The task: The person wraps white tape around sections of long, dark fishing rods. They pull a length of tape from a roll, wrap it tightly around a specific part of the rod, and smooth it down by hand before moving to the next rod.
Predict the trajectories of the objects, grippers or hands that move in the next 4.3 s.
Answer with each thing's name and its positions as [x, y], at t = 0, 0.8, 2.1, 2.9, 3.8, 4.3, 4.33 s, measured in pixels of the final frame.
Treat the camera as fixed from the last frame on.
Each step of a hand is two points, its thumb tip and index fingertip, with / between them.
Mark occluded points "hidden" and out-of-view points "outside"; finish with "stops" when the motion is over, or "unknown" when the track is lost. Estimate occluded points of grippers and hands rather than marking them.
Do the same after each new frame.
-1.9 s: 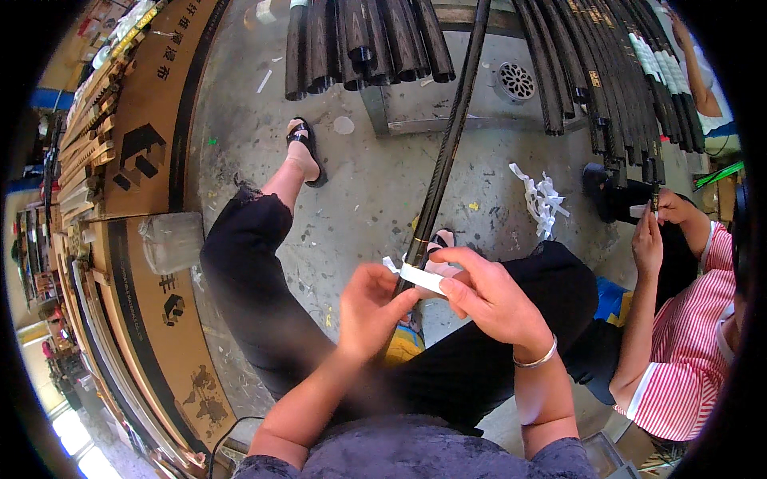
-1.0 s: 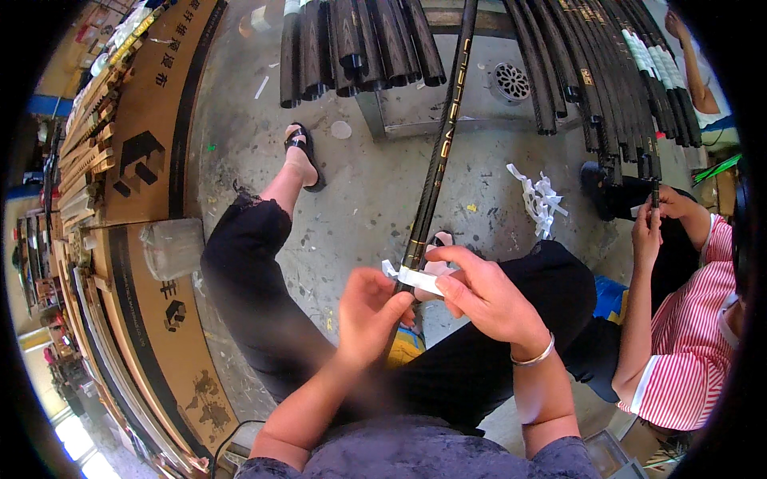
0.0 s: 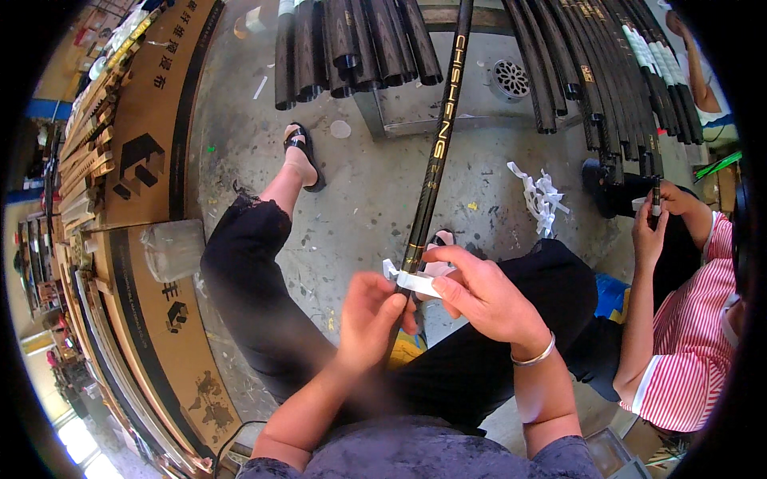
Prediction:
left hand: [400, 295]/[387, 286] [419, 306]/[408, 280] [411, 302]/[387, 291] [407, 303]/[384, 290] [396, 303]/[380, 290] [390, 300]/[381, 289] [390, 300]/[381, 288]
right hand: [439, 280]/[431, 261] [436, 279]/[429, 263] [438, 288]/[433, 264] [438, 283]/[428, 262] [427, 284]/[425, 269] [414, 285]/[416, 278] [413, 284]/[415, 279]

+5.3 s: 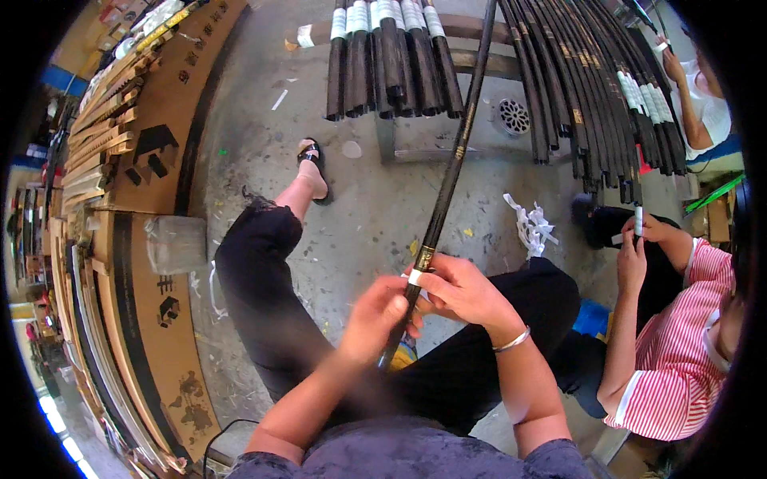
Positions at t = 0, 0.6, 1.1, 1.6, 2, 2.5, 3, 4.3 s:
dark fishing rod with gold lettering: [453, 170] [473, 122] [456, 167] [462, 178] [460, 177] [456, 193] [452, 189] [471, 195]
roll of white tape: [428, 291] [426, 286] [410, 282] [415, 284] [416, 285] [419, 289] [448, 294] [448, 305]
left hand: [411, 304]/[414, 287] [436, 318]/[429, 292] [420, 318]/[423, 304] [415, 322]/[419, 309] [428, 322]/[431, 308] [428, 322]/[430, 310] [424, 318]/[419, 307] [442, 332]/[428, 290]
right hand: [419, 278]/[414, 281] [431, 275]/[421, 267] [426, 276]/[417, 272] [427, 280]/[417, 277] [430, 280]/[419, 276] [434, 282]/[420, 281] [448, 293]/[448, 285] [443, 301]/[441, 292]

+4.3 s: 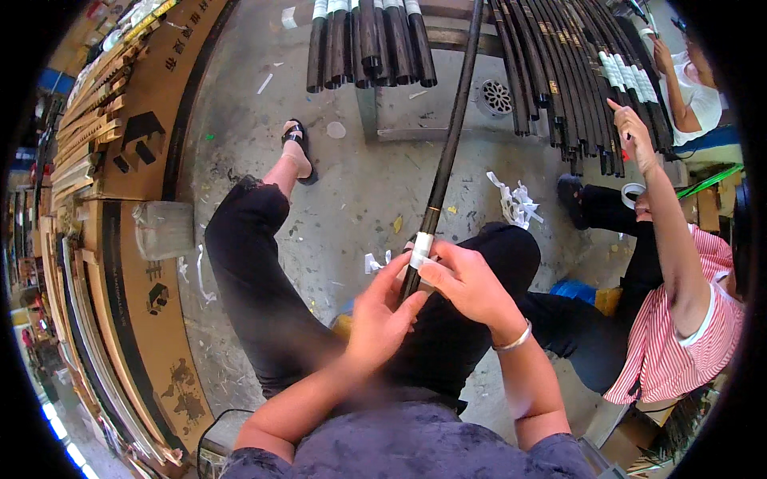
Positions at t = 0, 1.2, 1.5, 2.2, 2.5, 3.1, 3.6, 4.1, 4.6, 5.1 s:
dark fishing rod with gold lettering: [447, 162] [434, 163] [432, 163] [436, 167] [436, 168] stops
roll of white tape: [428, 271] [424, 278] [416, 281] [408, 279] [417, 286] hidden hidden hidden hidden hidden
left hand: [424, 299]/[408, 257] [409, 294]/[395, 263] [407, 299]/[400, 258] [419, 298]/[406, 266] [419, 297]/[406, 264] [419, 297]/[408, 259] [412, 292]/[403, 259] [419, 299]/[412, 263] stops
right hand: [423, 266]/[421, 259] [420, 264]/[415, 266] [405, 263]/[398, 265] [409, 269]/[402, 265] [409, 266]/[402, 258] [408, 268]/[400, 262] [407, 271]/[398, 263] [409, 273]/[402, 266] [411, 279]/[407, 269] [413, 279]/[406, 265]

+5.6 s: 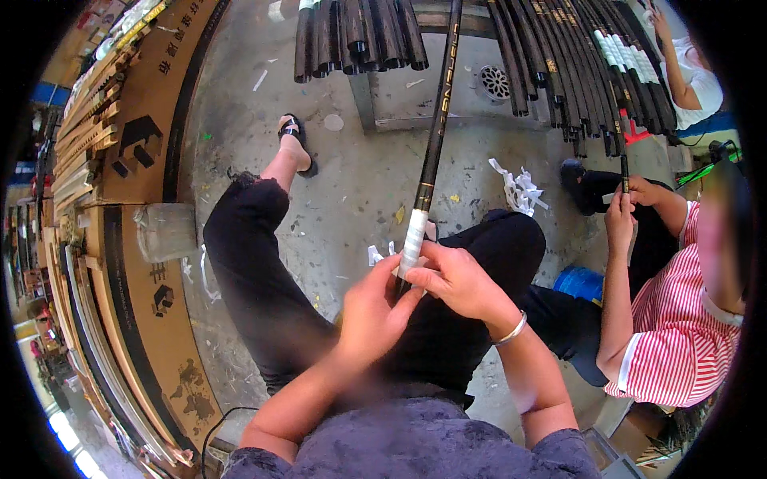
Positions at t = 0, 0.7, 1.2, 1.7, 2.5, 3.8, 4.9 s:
dark fishing rod with gold lettering: [431, 162] [427, 165] [426, 164] [443, 164] [472, 136] outside outside
roll of white tape: [413, 271] [406, 274] [413, 271] [433, 269] hidden [385, 211] hidden
left hand: [418, 291]/[402, 258] [401, 291]/[392, 259] [432, 293]/[406, 254] [417, 275]/[412, 268] [413, 288]/[420, 267] outside [488, 17]/outside
right hand: [409, 273]/[410, 261] [409, 274]/[412, 269] [395, 273]/[404, 261] [431, 283]/[426, 253] [416, 266]/[412, 238] [389, 211]/[385, 181] [379, 206]/[376, 179]

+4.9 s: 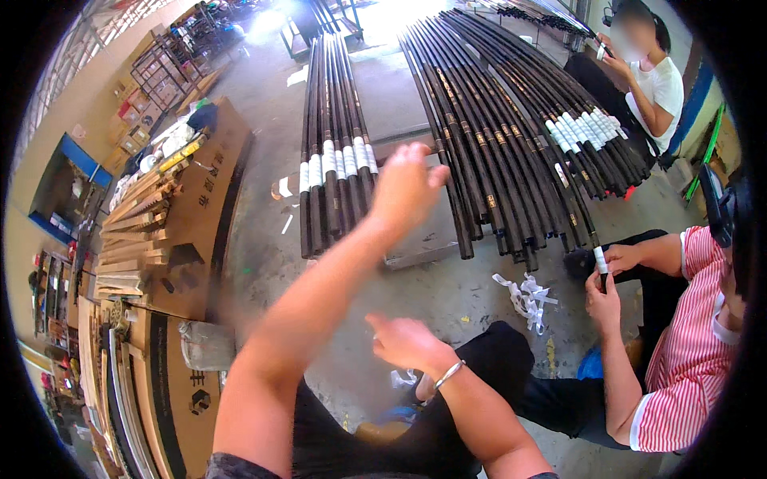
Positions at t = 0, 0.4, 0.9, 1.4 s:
dark fishing rod with gold lettering: [439, 144] [433, 149] [394, 215] [404, 305]
left hand: [438, 169]/[417, 151] [453, 174]/[442, 179] [419, 251]/[422, 251] [432, 395]/[425, 367]
right hand: [377, 343]/[376, 321] [381, 345]/[381, 337] [414, 321]/[420, 302] [471, 331]/[474, 293]

